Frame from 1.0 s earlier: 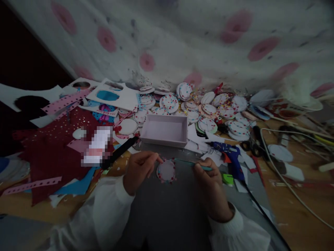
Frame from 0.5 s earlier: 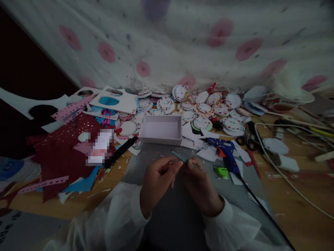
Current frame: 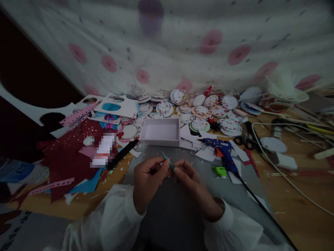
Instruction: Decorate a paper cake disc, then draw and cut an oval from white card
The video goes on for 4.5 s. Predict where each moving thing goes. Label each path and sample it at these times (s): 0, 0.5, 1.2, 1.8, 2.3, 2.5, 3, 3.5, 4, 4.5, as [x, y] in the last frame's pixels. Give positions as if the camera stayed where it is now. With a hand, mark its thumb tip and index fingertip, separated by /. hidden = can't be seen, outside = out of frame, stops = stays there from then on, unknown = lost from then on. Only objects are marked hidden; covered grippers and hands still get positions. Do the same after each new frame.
teal tweezers: [171, 165] [178, 160] [176, 161] [177, 161] [176, 162] [177, 162] [177, 162] [184, 159] [179, 169] [164, 198]
left hand: [169, 161]/[170, 168] [166, 162]/[171, 163] [154, 160]/[166, 157] [152, 158]/[164, 152] [153, 160]/[166, 154] [155, 162]/[168, 154] [157, 167]/[170, 154] [154, 159]/[154, 163] [167, 173]/[174, 181] [165, 190]/[169, 203]
right hand: [176, 168]/[175, 170] [181, 161]/[181, 169] [178, 161]/[181, 170] [179, 160]/[182, 170] [177, 162]/[183, 172] [178, 161]/[184, 171] [177, 160]/[183, 168] [185, 157]/[191, 170] [178, 174]/[179, 176] [177, 212]/[166, 199]

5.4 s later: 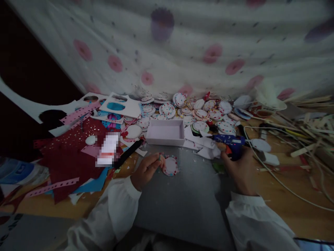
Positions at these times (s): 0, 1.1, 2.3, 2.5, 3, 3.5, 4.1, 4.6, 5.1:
teal tweezers: [158, 160] [161, 163] [162, 163] [162, 163] [158, 158] [179, 178] [199, 165] [204, 162] [200, 155]
blue hot glue gun: [232, 143] [198, 154] [198, 154] [203, 152] [217, 145] stops
left hand: [161, 160]/[161, 170] [163, 164]/[161, 170] [163, 164]/[161, 171] [164, 164]/[161, 171] [162, 158]/[159, 170] [182, 162]/[177, 175] [174, 151]/[169, 162] [172, 175]/[171, 152] [175, 185]/[173, 152]
right hand: [221, 149]/[235, 146] [195, 159]/[202, 155] [195, 159]/[202, 156] [197, 156]/[207, 152] [213, 148]/[222, 144] [179, 182]/[182, 182] [199, 165]/[205, 170] [203, 160]/[209, 162] [197, 154]/[197, 153]

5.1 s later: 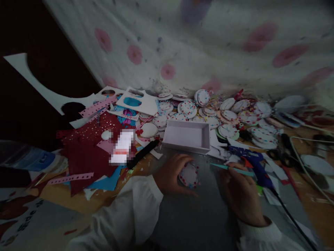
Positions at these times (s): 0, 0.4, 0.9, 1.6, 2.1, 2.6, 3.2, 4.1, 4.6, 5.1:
teal tweezers: [232, 169] [219, 170] [214, 174] [211, 177] [210, 178] [209, 177] [209, 177] [211, 183] [216, 175] [208, 177]
left hand: [198, 202]/[196, 160] [198, 200]/[196, 162] [198, 196]/[197, 164] [197, 189]/[197, 164] [199, 192]/[198, 165] [198, 192]/[197, 165] [199, 194]/[197, 165] [197, 189]/[197, 165] stops
right hand: [230, 168]/[228, 166] [219, 171]/[217, 167] [212, 174]/[213, 173] [209, 176]/[209, 176] [209, 176]/[209, 176] [208, 177]/[208, 177] [209, 177]/[208, 177] [210, 184]/[208, 184] [214, 176]/[215, 175] [206, 175]/[205, 176]

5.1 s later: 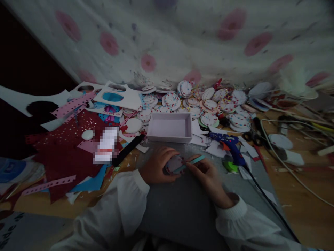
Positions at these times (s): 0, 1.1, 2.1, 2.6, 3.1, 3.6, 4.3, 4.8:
teal tweezers: [189, 164] [191, 163] [210, 151] [187, 143] [188, 141] [190, 140] [199, 150] [192, 155]
left hand: [180, 177]/[180, 155] [181, 176]/[181, 155] [159, 145]/[162, 139] [158, 146]/[161, 146] [158, 148]/[161, 147] [158, 147]/[160, 146] [165, 152]/[167, 145] [170, 155]/[171, 154]
right hand: [187, 163]/[188, 163] [191, 160]/[192, 160] [205, 151]/[210, 151] [187, 141]/[181, 144] [171, 140]/[169, 144] [186, 137]/[184, 139] [197, 147]/[202, 150] [190, 153]/[194, 154]

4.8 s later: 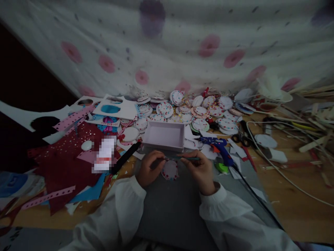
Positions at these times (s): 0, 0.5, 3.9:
teal tweezers: [183, 158] [183, 157] [162, 173]
left hand: [164, 160]/[165, 159] [162, 158]/[165, 160] [166, 161]/[165, 173]

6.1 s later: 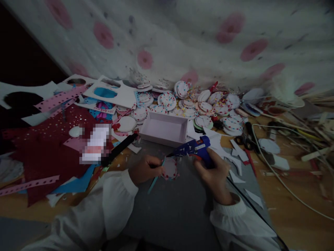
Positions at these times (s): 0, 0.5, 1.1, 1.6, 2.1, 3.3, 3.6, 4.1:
teal tweezers: [157, 176] [156, 177] [157, 176] [165, 177] [197, 161] [187, 165] [187, 165] [190, 162]
blue hot glue gun: [196, 149] [198, 148] [221, 142] [224, 145] stops
left hand: [163, 169]/[152, 175] [163, 170]/[154, 175] [163, 165]/[157, 176] [168, 162]/[161, 175] [164, 161]/[166, 169] [172, 182]/[176, 157] stops
right hand: [196, 158]/[202, 149] [199, 156]/[205, 149] [216, 147]/[231, 145] [170, 180]/[159, 180] [196, 161]/[194, 161] [188, 161]/[187, 163] [189, 161]/[188, 164] [190, 160]/[189, 162]

